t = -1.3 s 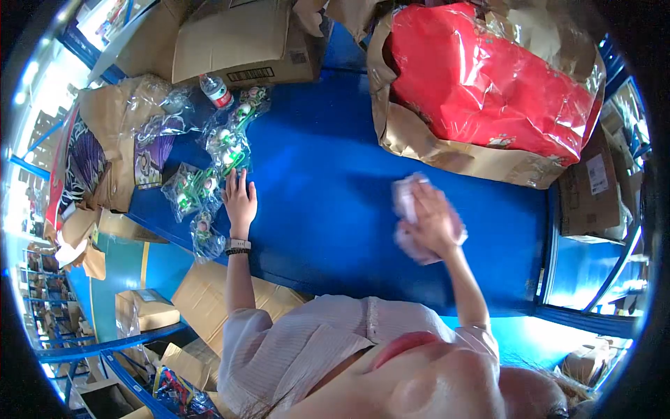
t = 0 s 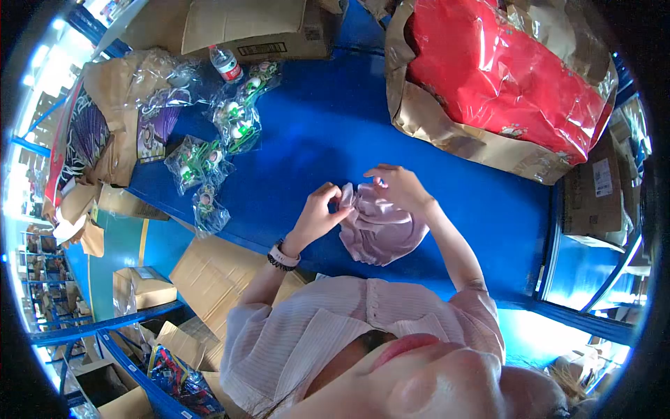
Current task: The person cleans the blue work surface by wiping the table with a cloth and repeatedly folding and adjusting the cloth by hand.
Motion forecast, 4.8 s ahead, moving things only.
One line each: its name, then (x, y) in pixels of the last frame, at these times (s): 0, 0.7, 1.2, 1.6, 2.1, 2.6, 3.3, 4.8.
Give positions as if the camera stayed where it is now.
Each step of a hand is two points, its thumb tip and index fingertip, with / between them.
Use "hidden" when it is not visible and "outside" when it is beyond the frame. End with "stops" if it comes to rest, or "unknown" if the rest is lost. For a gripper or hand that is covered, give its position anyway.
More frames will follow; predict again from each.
pale pink cleaning cloth: (381, 225) (368, 205) (360, 195) (353, 209) (356, 212) (354, 210) (426, 207) (389, 147)
left hand: (351, 210)/(341, 203) (303, 212)/(293, 179) (319, 159)/(317, 152) (304, 184)/(304, 181) (338, 206)/(341, 187) (337, 216)/(328, 185) (283, 193)/(272, 174) (340, 143)/(340, 136)
right hand: (378, 187)/(368, 174) (494, 203)/(504, 192) (426, 163)/(422, 149) (416, 212)/(411, 203) (362, 207)/(353, 189) (337, 218)/(329, 190) (466, 200)/(476, 178) (424, 133)/(416, 111)

